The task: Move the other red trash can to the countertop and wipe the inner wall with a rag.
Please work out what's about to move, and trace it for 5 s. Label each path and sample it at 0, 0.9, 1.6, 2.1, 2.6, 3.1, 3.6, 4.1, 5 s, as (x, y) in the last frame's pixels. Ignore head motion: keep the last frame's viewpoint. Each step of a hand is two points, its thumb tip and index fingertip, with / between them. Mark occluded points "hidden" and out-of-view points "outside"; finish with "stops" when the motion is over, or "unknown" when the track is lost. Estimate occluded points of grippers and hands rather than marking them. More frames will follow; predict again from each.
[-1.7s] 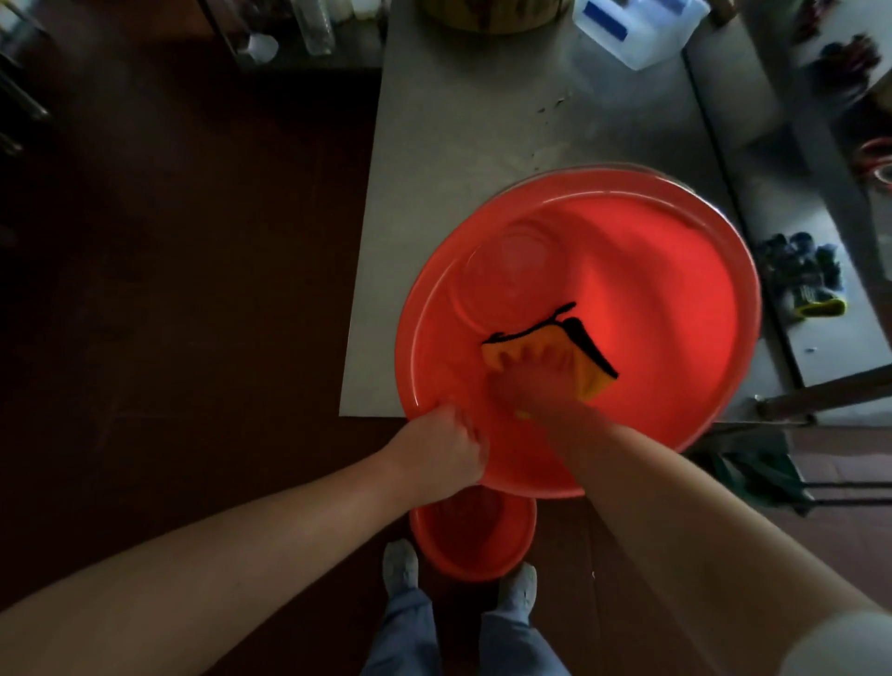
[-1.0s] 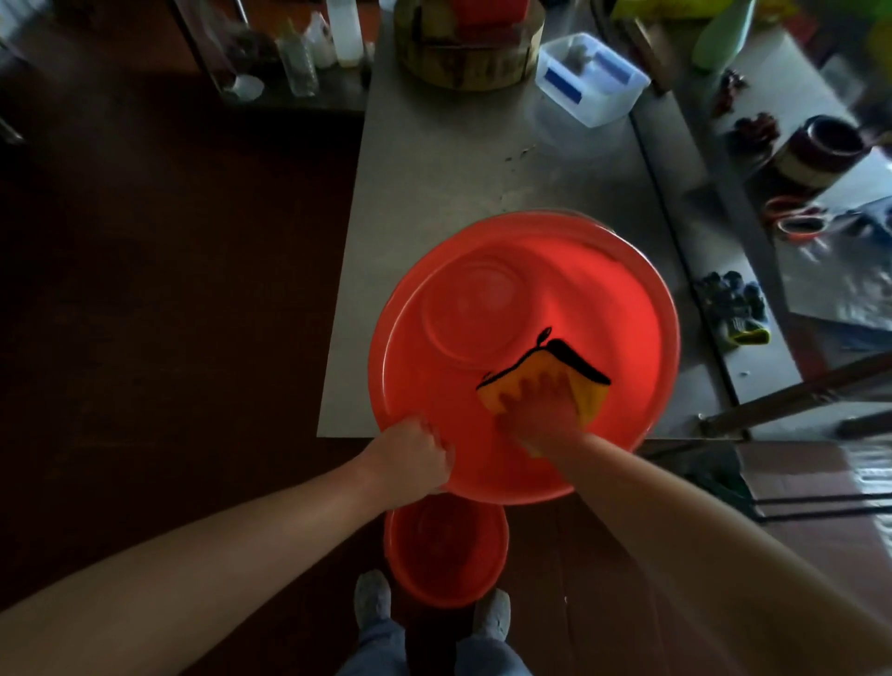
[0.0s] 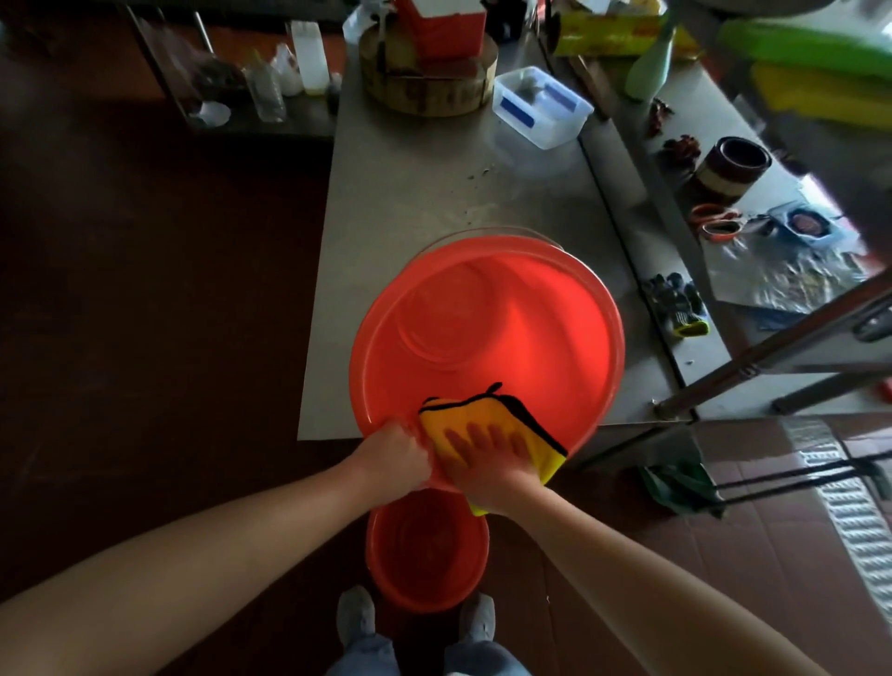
red plastic bucket with wire handle: (485, 360) (476, 344) (506, 354) (499, 350) (509, 346) (502, 344) (481, 347) (470, 330) (482, 338)
yellow rag with black trim: (491, 438) (497, 422) (481, 386) (506, 433) (491, 389) (492, 406) (501, 435) (492, 420) (500, 415)
left hand: (402, 482)/(387, 470) (420, 449)/(410, 430) (406, 456)/(399, 461) (427, 450)/(405, 444) (428, 464)/(406, 448) (422, 459)/(403, 443) (383, 409)/(383, 402) (411, 455)/(412, 419) (428, 480)/(400, 438)
right hand: (448, 463)/(449, 432) (457, 443)/(462, 416) (446, 401)/(461, 380) (463, 443)/(483, 438) (451, 393)/(462, 382) (450, 411)/(459, 388) (486, 496)/(468, 430) (475, 479)/(465, 421) (459, 430)/(476, 408)

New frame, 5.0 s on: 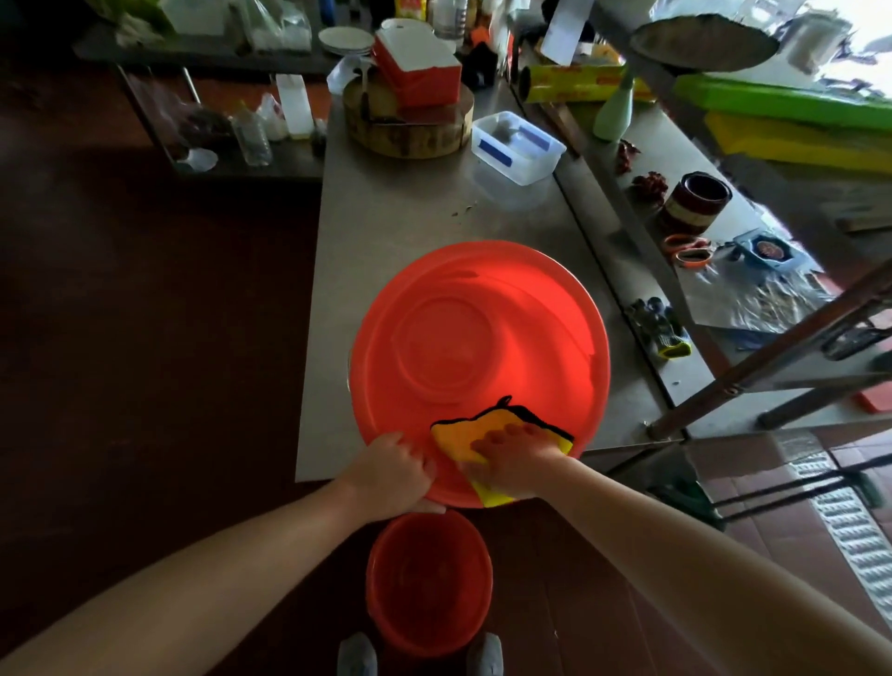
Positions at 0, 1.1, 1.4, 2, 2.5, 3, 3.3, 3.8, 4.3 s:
red plastic bucket with wire handle: (478, 371) (492, 389) (492, 391) (497, 402) (505, 404) (504, 406) (507, 407) (504, 402) (500, 383)
yellow rag with black trim: (499, 446) (466, 434) (515, 409) (508, 441) (480, 469) (532, 456) (504, 477) (483, 419) (486, 426)
left hand: (431, 517)/(402, 475) (441, 528)/(413, 494) (445, 522)/(414, 493) (425, 534)/(401, 505) (415, 536)/(399, 499) (420, 540)/(402, 508) (418, 539)/(401, 502) (431, 525)/(410, 499) (442, 522)/(415, 482)
right hand: (460, 463)/(475, 440) (447, 449)/(450, 424) (499, 440)/(506, 421) (487, 467)/(491, 438) (453, 487)/(462, 457) (506, 488)/(513, 453) (476, 498)/(485, 465) (463, 441)/(470, 417) (463, 443)/(461, 424)

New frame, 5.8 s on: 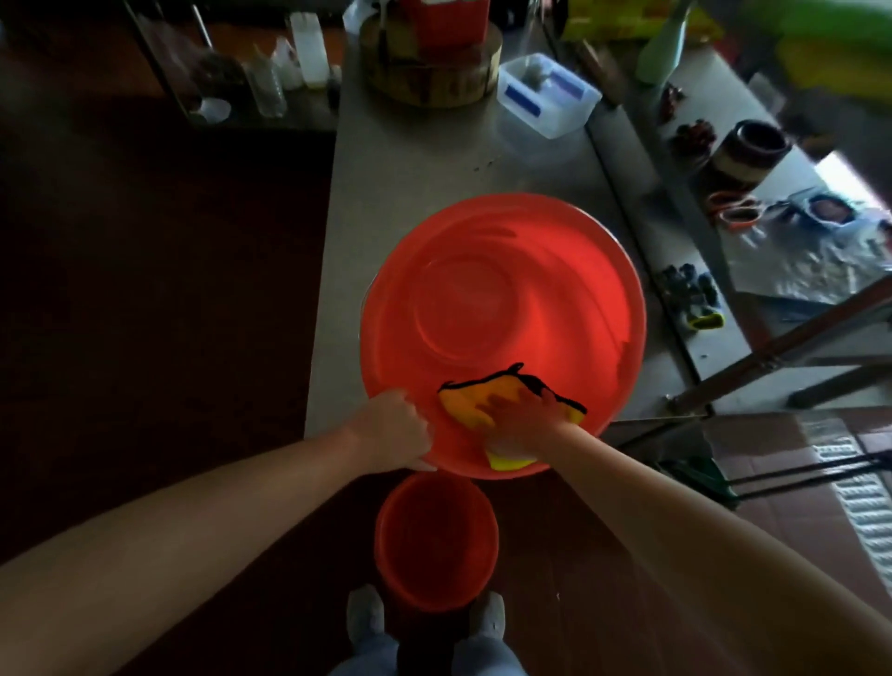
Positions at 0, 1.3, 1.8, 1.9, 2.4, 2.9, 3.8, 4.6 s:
red plastic bucket with wire handle: (502, 334) (492, 324) (518, 339) (522, 339) (530, 358) (520, 349) (530, 360) (527, 355)
yellow rag with black trim: (509, 413) (512, 420) (524, 414) (520, 404) (536, 368) (495, 401) (532, 418) (547, 429)
left hand: (435, 471)/(408, 437) (392, 416)/(386, 403) (418, 435)/(411, 428) (436, 447)/(423, 430) (424, 458)/(415, 456) (419, 461)/(410, 459) (433, 460)/(424, 468) (453, 464)/(437, 450)
right hand: (479, 425)/(483, 398) (519, 476)/(498, 419) (478, 421)/(509, 400) (478, 412)/(490, 395) (509, 384)/(514, 370) (461, 408)/(466, 381) (502, 432)/(503, 406) (514, 446)/(518, 416)

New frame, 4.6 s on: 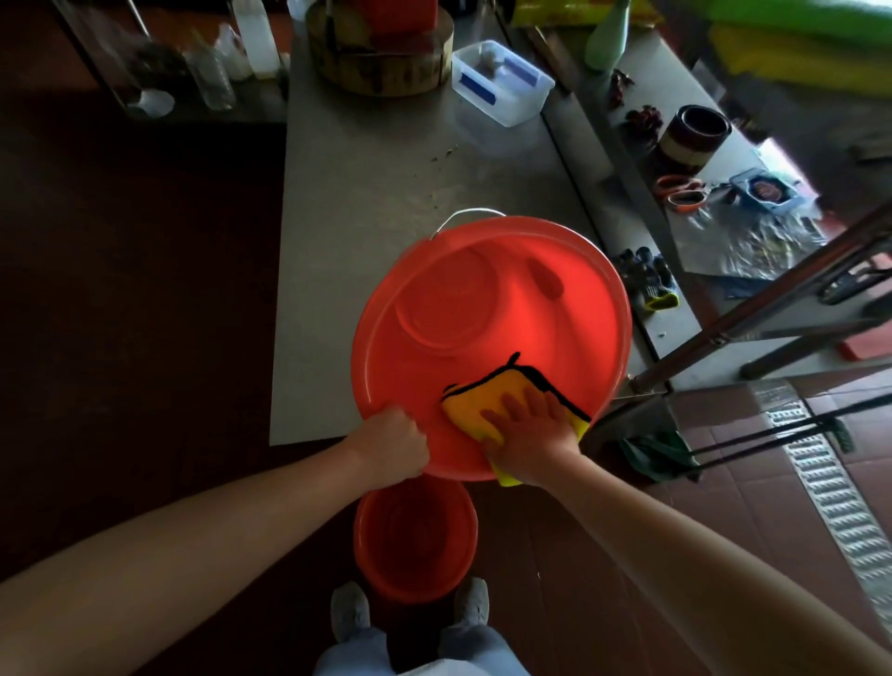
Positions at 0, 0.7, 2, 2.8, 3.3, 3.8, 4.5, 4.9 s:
red plastic bucket with wire handle: (489, 346) (486, 320) (481, 334) (476, 325) (466, 318) (472, 318) (498, 313) (491, 328)
yellow rag with black trim: (513, 417) (486, 391) (485, 404) (480, 388) (466, 411) (468, 406) (500, 400) (467, 389)
left hand: (421, 459)/(404, 447) (428, 449)/(400, 430) (406, 463)/(383, 444) (404, 474)/(382, 415) (348, 410)/(340, 369) (407, 451)/(376, 394) (433, 445)/(408, 393) (425, 456)/(398, 409)
right hand: (481, 437)/(485, 406) (457, 405)/(457, 385) (451, 417)/(455, 395) (449, 409)/(450, 385) (479, 472)/(450, 409) (473, 465)/(457, 407) (485, 441)/(495, 400) (429, 387)/(440, 369)

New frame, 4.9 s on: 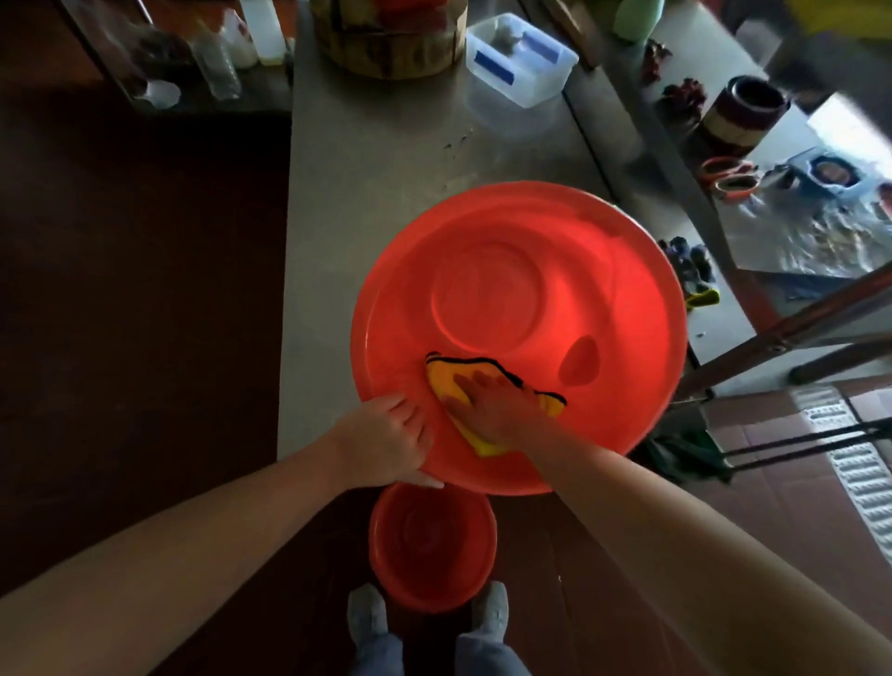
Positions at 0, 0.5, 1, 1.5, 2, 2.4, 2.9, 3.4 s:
red plastic bucket with wire handle: (517, 336) (515, 324) (523, 338) (538, 340) (531, 324) stops
yellow rag with black trim: (488, 400) (527, 361) (506, 391) (505, 418) (565, 386) (527, 432) (515, 390) (514, 385)
left hand: (444, 482)/(412, 427) (466, 487)/(424, 439) (474, 503)/(432, 462) (470, 501)/(430, 460) (492, 496)/(449, 459) (477, 486)/(434, 449) (487, 494)/(447, 452) (474, 489)/(434, 450)
right hand: (447, 398)/(458, 376) (497, 378)/(511, 365) (476, 402)/(478, 381) (466, 427)/(472, 397) (530, 407)/(537, 383) (490, 439)/(499, 408) (480, 404)/(487, 383) (487, 398)/(478, 384)

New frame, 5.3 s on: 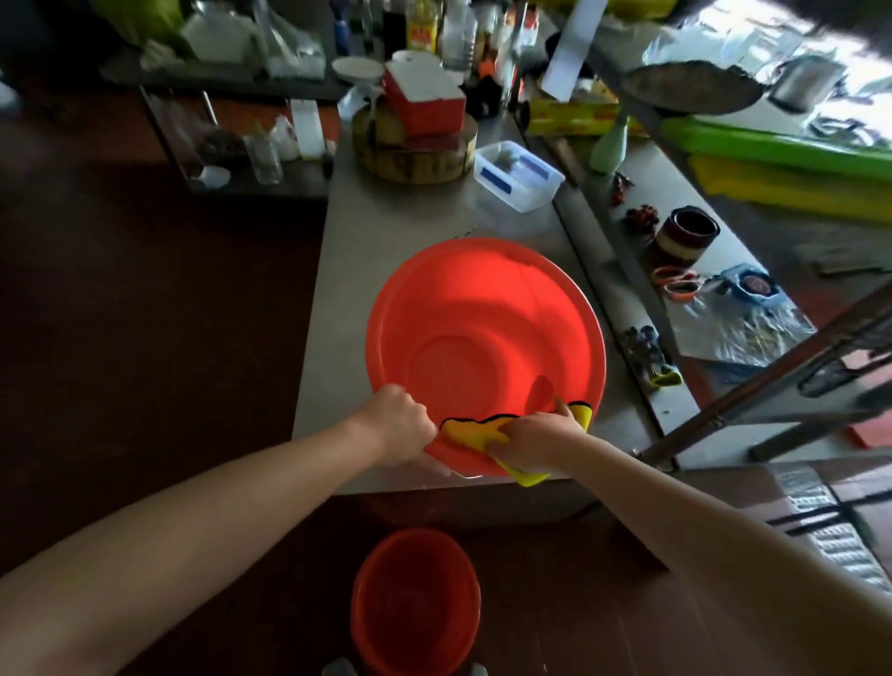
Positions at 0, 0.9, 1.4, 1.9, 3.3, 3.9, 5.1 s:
red plastic bucket with wire handle: (484, 358) (429, 358) (426, 367) stops
yellow rag with black trim: (513, 440) (463, 396) (462, 362) (454, 352) (423, 391) (430, 389) (410, 417)
left hand: (447, 479)/(406, 441) (410, 441)/(371, 409) (407, 433)/(396, 394) (389, 433)/(391, 401) (371, 312)/(394, 290) (369, 312)/(393, 297) (371, 308)/(392, 303)
right hand: (480, 433)/(497, 443) (483, 420)/(470, 401) (508, 365)/(502, 346) (497, 352)/(493, 340) (381, 406)/(393, 383) (402, 411)/(408, 383) (401, 444)/(388, 429)

